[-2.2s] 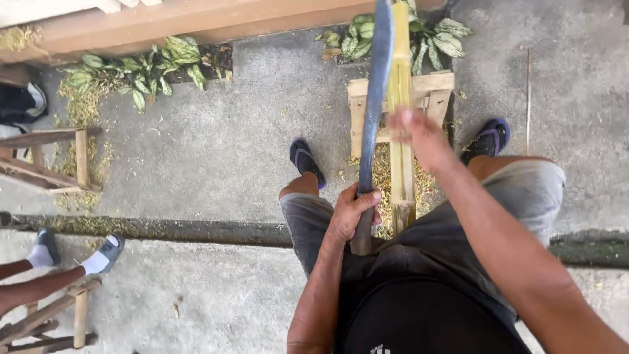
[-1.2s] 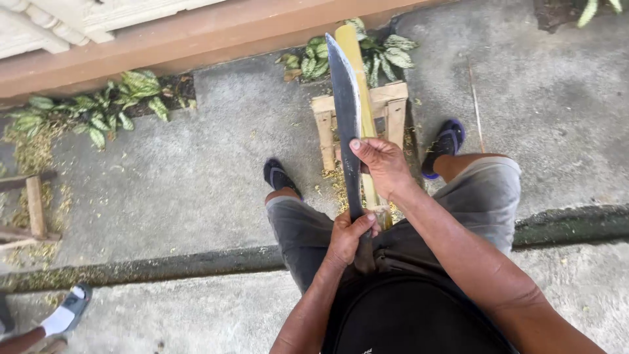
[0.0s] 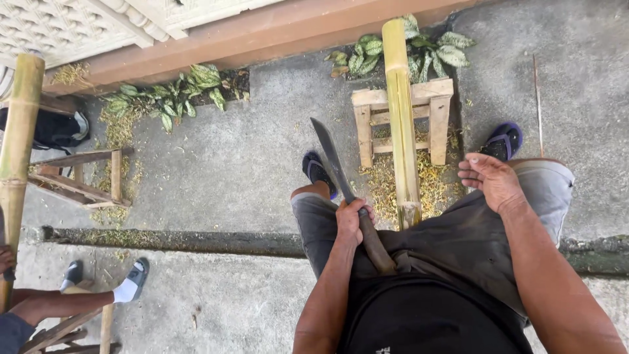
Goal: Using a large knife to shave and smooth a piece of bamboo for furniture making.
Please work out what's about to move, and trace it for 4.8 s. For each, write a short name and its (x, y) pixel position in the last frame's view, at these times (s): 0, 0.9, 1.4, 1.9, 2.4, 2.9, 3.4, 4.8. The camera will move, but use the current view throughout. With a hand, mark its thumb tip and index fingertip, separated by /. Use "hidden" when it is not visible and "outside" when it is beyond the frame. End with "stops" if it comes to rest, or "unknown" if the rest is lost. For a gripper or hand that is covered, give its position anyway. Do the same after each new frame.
machete with wooden handle: (349, 197) (370, 171) (378, 169) (374, 169) (370, 164) (370, 174) (374, 165) (380, 58)
left hand: (363, 198)/(361, 199) (385, 185)/(381, 181) (351, 201)/(350, 196) (212, 160)/(222, 173) (330, 294)/(322, 299) (307, 245)/(305, 242) (379, 171)/(383, 178) (353, 63)/(337, 77)
right hand: (475, 159)/(469, 157) (403, 169)/(396, 174) (381, 181)/(381, 183) (376, 181)/(376, 182) (375, 183)/(376, 182) (376, 189)/(374, 189) (395, 188)/(394, 188) (427, 49)/(446, 45)

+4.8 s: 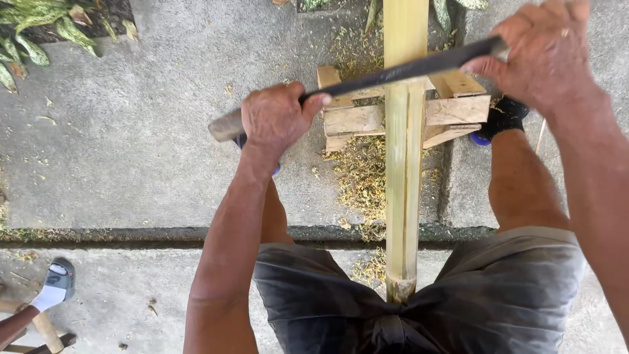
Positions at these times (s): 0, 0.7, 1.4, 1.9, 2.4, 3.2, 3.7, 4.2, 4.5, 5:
machete with wooden handle: (378, 79) (380, 93) (390, 138) (411, 84) (410, 95) (400, 80) (396, 120) (408, 127) (408, 167) (409, 238)
left hand: (328, 98)/(299, 109) (331, 103)/(301, 112) (338, 160)/(310, 163) (376, 103)/(347, 109) (368, 97)/(343, 94) (359, 108)/(338, 113) (355, 134)/(336, 139) (370, 142)/(348, 139) (373, 186)/(352, 180) (378, 257)/(358, 249)
right hand: (469, 71)/(503, 58) (467, 84)/(497, 67) (477, 140)/(505, 122) (498, 81)/(535, 62) (487, 93)/(523, 77) (476, 78)/(508, 54) (464, 91)/(491, 66) unknown

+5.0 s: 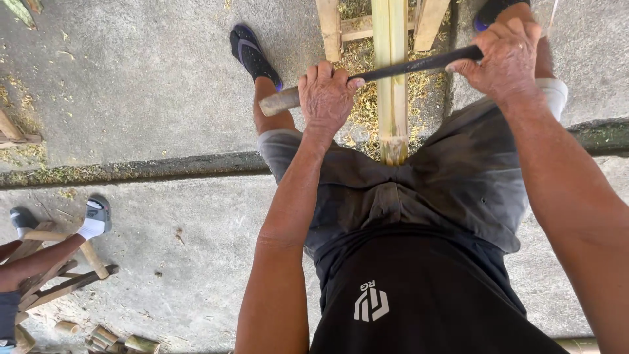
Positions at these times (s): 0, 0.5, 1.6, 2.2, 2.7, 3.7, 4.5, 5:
machete with wooden handle: (393, 71) (386, 139) outside outside (372, 14) (369, 11) (375, 68) (384, 97)
left hand: (362, 80)/(344, 81) (354, 148)/(335, 143) (330, 11)/(307, 33) (311, 19)/(303, 26) (312, 40)/(301, 50) (313, 40)/(303, 50) (318, 84)/(312, 83) (320, 111)/(316, 110)
right hand: (454, 72)/(479, 55) (438, 134)/(462, 122) unknown

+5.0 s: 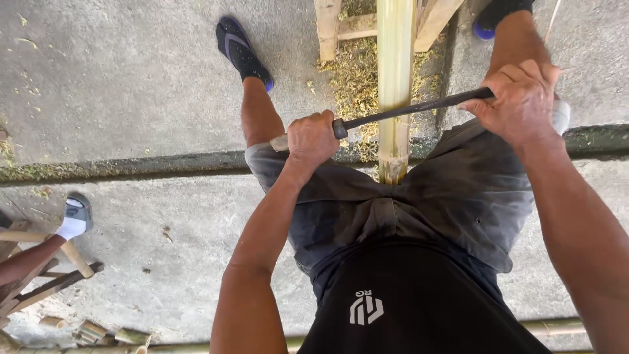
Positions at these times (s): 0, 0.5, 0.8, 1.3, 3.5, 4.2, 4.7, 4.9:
machete with wooden handle: (398, 112) (399, 135) (402, 95) (403, 113) (402, 45) (408, 96) (410, 95) (409, 103)
left hand: (332, 124)/(327, 122) (335, 144)/(331, 143) (336, 118)/(330, 118) (334, 137)/(332, 135) (331, 71)/(330, 68) (338, 106)/(335, 104) (342, 103)/(336, 105) (341, 114)/(335, 114)
right hand: (465, 100)/(494, 98) (460, 128)/(490, 124) (467, 104)/(492, 91) (465, 122)/(492, 114) unknown

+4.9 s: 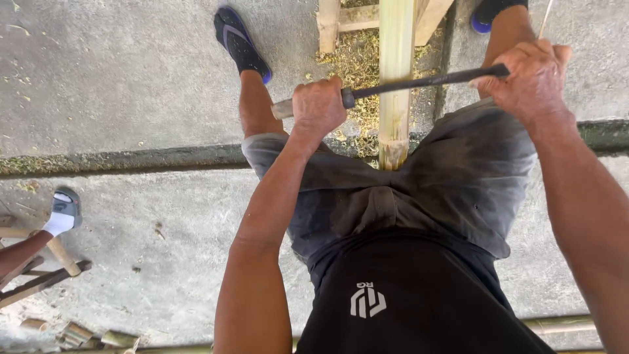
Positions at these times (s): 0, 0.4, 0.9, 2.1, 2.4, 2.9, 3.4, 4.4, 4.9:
machete with wooden handle: (408, 85) (408, 84) (405, 80) (415, 104) (416, 107) (415, 110) (413, 118) (413, 103) (413, 124)
left hand: (339, 96)/(333, 96) (341, 101)/(334, 106) (339, 96)/(334, 96) (345, 114)/(339, 113) (346, 129)/(343, 124) (346, 123)/(341, 121) (343, 127)/(340, 121) (346, 118)/(340, 117) (347, 126)/(342, 124)
right hand: (482, 83)/(503, 71) (475, 89)/(501, 87) (478, 85)/(503, 88) (479, 111)/(506, 99) (475, 115)/(502, 103) (478, 118)/(506, 108) (471, 120)/(499, 111) (477, 121)/(498, 111) (473, 126)/(502, 121)

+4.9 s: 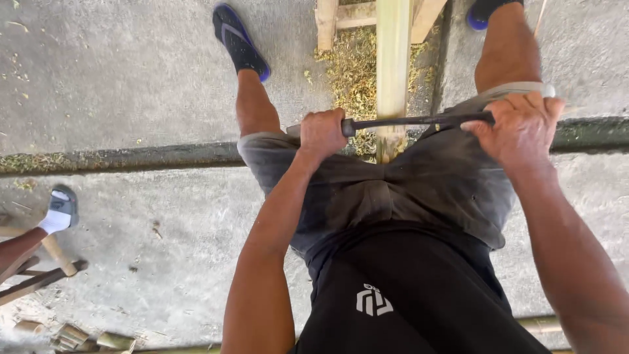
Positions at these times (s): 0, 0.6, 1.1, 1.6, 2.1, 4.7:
machete with wooden handle: (411, 120) (409, 116) (414, 100) (413, 107) (412, 102) (396, 19)
left hand: (345, 122)/(340, 121) (343, 124)/(338, 119) (339, 121)/(341, 110) (339, 124)/(340, 115) (342, 117)/(339, 115) (334, 54)/(325, 51)
right hand: (470, 122)/(498, 117) (467, 126)/(495, 115) (473, 109)/(497, 99) (472, 118)/(498, 104) (475, 116)/(500, 109) (443, 13)/(459, 4)

